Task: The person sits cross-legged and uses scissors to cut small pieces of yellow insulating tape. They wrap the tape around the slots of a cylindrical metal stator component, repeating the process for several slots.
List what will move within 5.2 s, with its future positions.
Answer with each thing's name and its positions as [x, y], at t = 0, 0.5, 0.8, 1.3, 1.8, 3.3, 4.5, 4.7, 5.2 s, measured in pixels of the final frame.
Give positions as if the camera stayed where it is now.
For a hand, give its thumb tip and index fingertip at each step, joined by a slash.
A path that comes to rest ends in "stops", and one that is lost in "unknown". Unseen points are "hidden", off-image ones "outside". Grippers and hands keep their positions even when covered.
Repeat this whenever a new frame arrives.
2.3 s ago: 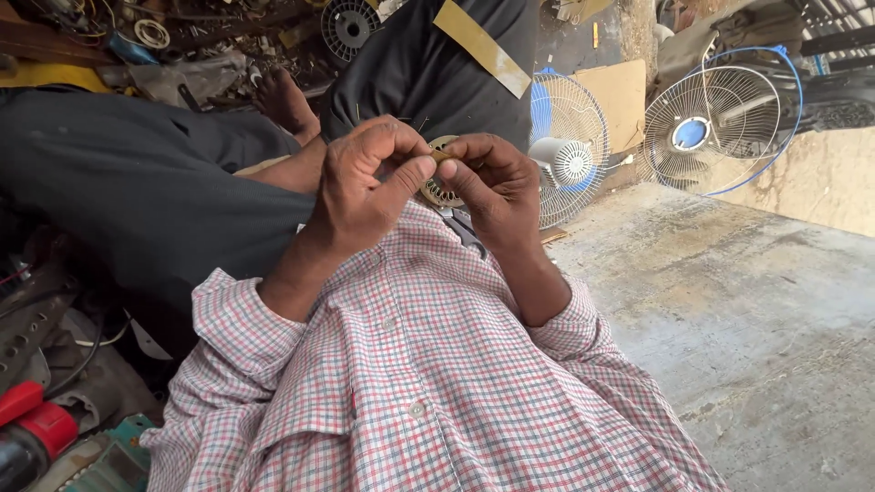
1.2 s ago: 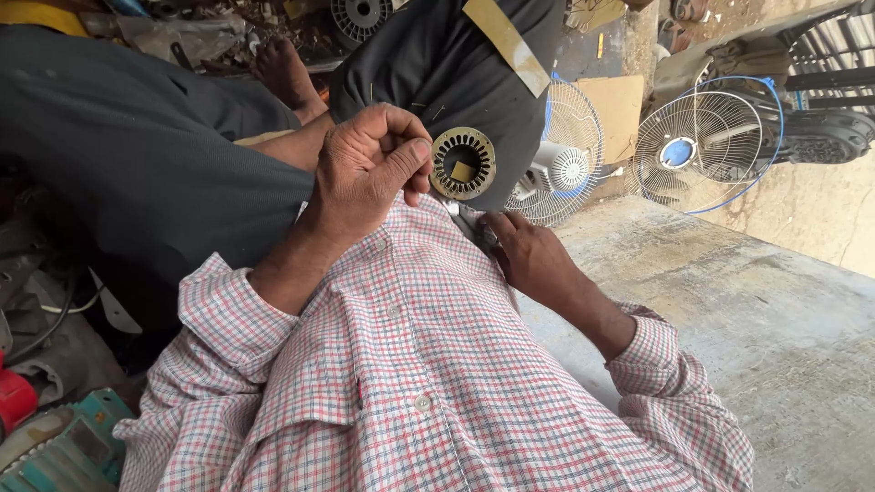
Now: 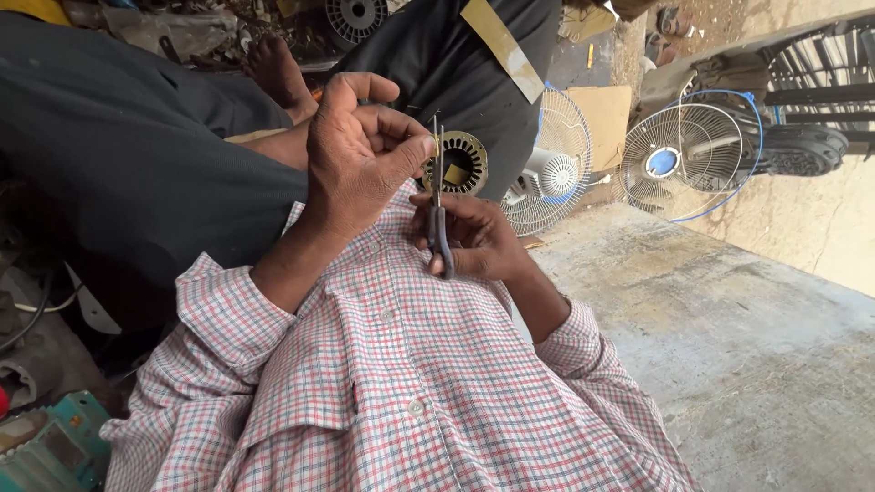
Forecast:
grey-handled scissors: [437, 205] [435, 204] [433, 203] [441, 196] [458, 238] [483, 259] stops
small yellow tape piece: [435, 142] [434, 143] [433, 143] [438, 154] hidden [452, 192] [445, 192] [443, 186] hidden
left hand: [426, 135]/[393, 93] [424, 134]/[390, 93] [423, 133]/[390, 91] [424, 146]/[397, 102] [429, 146]/[404, 105] [444, 194]/[444, 185] [443, 189]/[432, 186] [446, 195]/[436, 189] [437, 205]/[437, 208]
right hand: [434, 270]/[416, 202] [427, 265]/[415, 199] [426, 260]/[414, 200] [430, 248]/[427, 189] [464, 244]/[459, 230] [460, 196]/[458, 185] [454, 194]/[448, 187] [457, 194]/[451, 185] [461, 214]/[449, 207]

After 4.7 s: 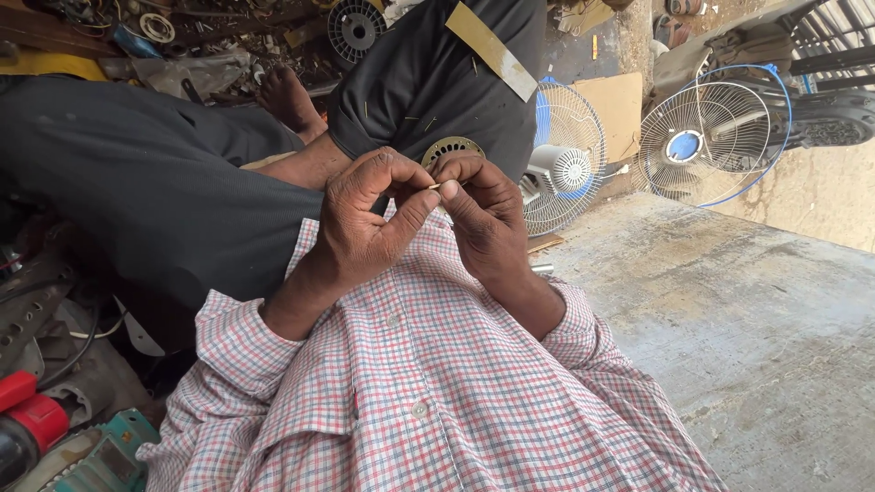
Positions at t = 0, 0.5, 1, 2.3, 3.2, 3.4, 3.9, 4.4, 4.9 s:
small yellow tape piece: [435, 186] hidden hidden [437, 222] [421, 199] [429, 204] [431, 204] [390, 173] [382, 172]
left hand: [437, 194]/[427, 189] [424, 203]/[426, 207] [509, 486]/[509, 467] [425, 247]/[422, 225] [409, 206]/[411, 196] [422, 213]/[418, 203] [423, 211]/[421, 189] [390, 177]/[383, 164] [382, 176]/[377, 163]
right hand: [450, 192]/[444, 185] [451, 211]/[439, 205] outside [453, 225]/[447, 216] [430, 217]/[433, 193] [435, 216]/[437, 203] [435, 218]/[446, 187] [427, 196]/[455, 124] [470, 175]/[422, 149]

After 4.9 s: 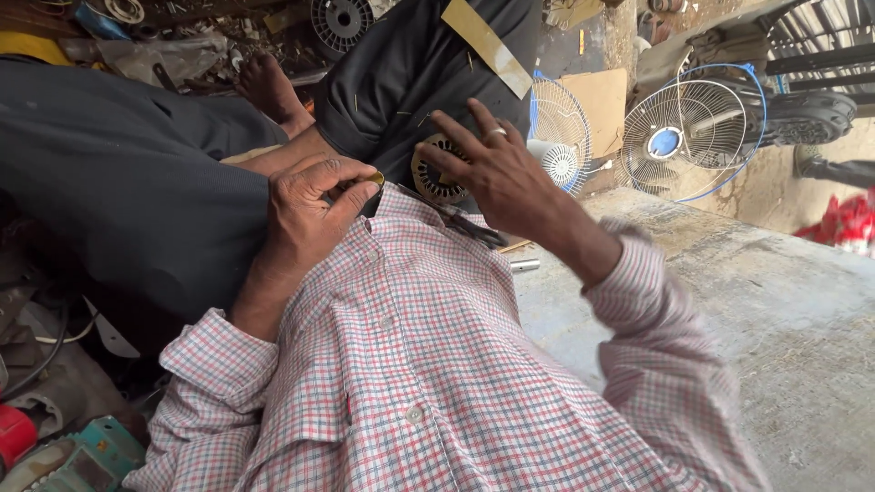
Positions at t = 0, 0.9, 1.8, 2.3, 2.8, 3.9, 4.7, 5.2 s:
slotted metal stator ring: [443, 168] [465, 170] [435, 173] [436, 169] [437, 169] [433, 167] [415, 150] [399, 155]
small yellow tape piece: [376, 178] [402, 178] [408, 164] [408, 167] [410, 160] [396, 162] hidden hidden
left hand: [376, 182]/[371, 168] [400, 179]/[395, 170] [398, 168]/[401, 160] [395, 172]/[401, 160] [401, 178]/[401, 156] [385, 164]/[388, 154] [406, 202]/[397, 165] [391, 213]/[389, 172]
right hand: [466, 179]/[416, 151] [523, 127]/[419, 145] [485, 136]/[398, 137] [485, 134]/[399, 132] [486, 131]/[398, 127] [483, 133]/[399, 123] [464, 135]/[415, 107] [429, 165]/[421, 110]

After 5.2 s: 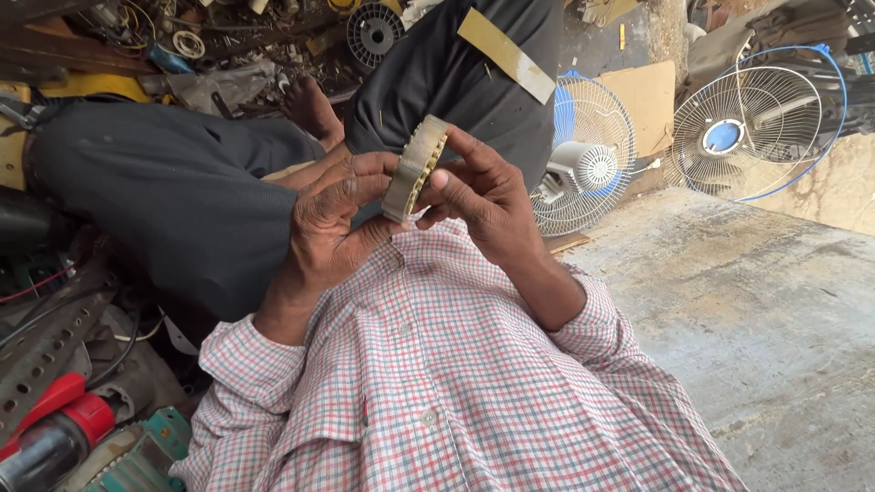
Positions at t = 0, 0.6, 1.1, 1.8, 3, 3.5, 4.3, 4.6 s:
slotted metal stator ring: [414, 168] [414, 169] [434, 173] [453, 181] [459, 199] [462, 180] [462, 193] [528, 170]
left hand: [405, 225]/[400, 186] [403, 227]/[400, 183] [425, 240]/[415, 182] [439, 222]/[397, 167] [422, 175]/[407, 139] [414, 205]/[392, 163] [432, 160]/[438, 138] [450, 205]/[448, 206]
right hand: [444, 177]/[436, 123] [448, 176]/[437, 125] [439, 177]/[436, 119] [442, 175]/[436, 115] [446, 191]/[435, 139] [446, 178]/[436, 126] [445, 186]/[423, 164] [514, 160]/[503, 117]

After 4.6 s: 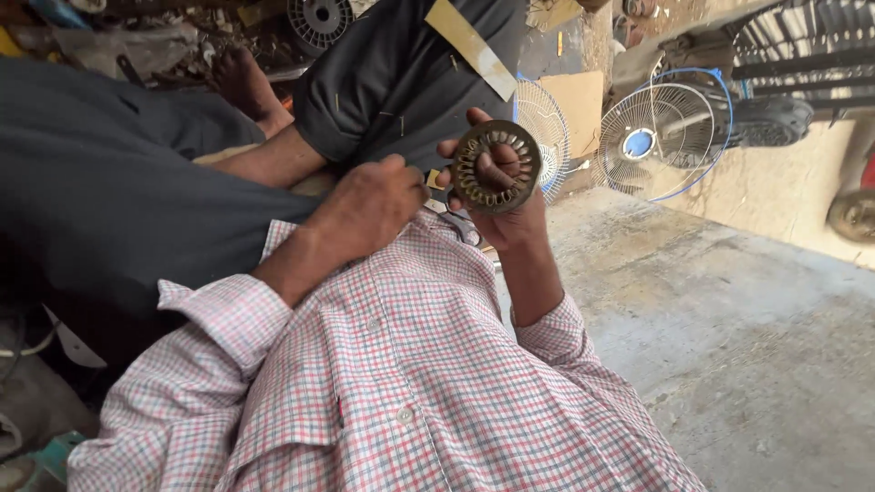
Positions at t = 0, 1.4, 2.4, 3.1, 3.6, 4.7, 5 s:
grey-handled scissors: [459, 225] [353, 178] [339, 177] [339, 171] [359, 181] [449, 225] [446, 197]
slotted metal stator ring: [495, 167] [447, 194] [446, 193] [441, 197] [443, 194] [515, 136] [462, 140]
left hand: [415, 199]/[412, 200] [403, 182]/[398, 176] [386, 175]/[383, 171] [394, 177]/[391, 172] [405, 184]/[409, 175] [416, 198]/[412, 195] [396, 172]/[390, 163]
right hand: [483, 156]/[471, 112] [438, 184]/[420, 162] [438, 181]/[429, 156] [435, 183]/[427, 158] [436, 183]/[423, 159] [506, 129]/[512, 90] [480, 132]/[474, 95]

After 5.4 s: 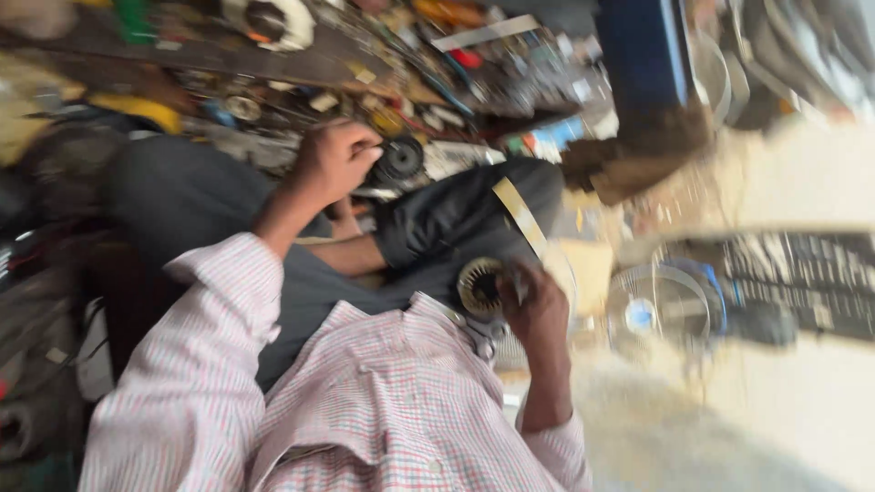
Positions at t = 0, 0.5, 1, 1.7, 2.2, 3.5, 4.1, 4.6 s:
grey-handled scissors: [473, 328] [460, 328] [459, 322] [425, 296] [425, 295] [459, 306] [416, 303] [417, 294]
long yellow insulating strip: [521, 217] [521, 217] [495, 184] [469, 246] [463, 246] [367, 28] hidden hidden
small yellow tape piece: hidden hidden hidden hidden [416, 241] [338, 114] [400, 257] [408, 246]
left hand: [389, 145]/[383, 134] [513, 185]/[517, 163] [444, 178]/[448, 168] [420, 239]/[421, 232] [426, 244]/[425, 228] [344, 88]/[320, 63] [396, 248]/[379, 215] [400, 239]/[379, 207]
right hand: [506, 279]/[511, 259] [466, 371]/[462, 349] [468, 358]/[466, 318] [417, 350]/[417, 284] [413, 345]/[413, 287] [451, 341]/[460, 300] [420, 365]/[409, 294] [412, 350]/[407, 286]

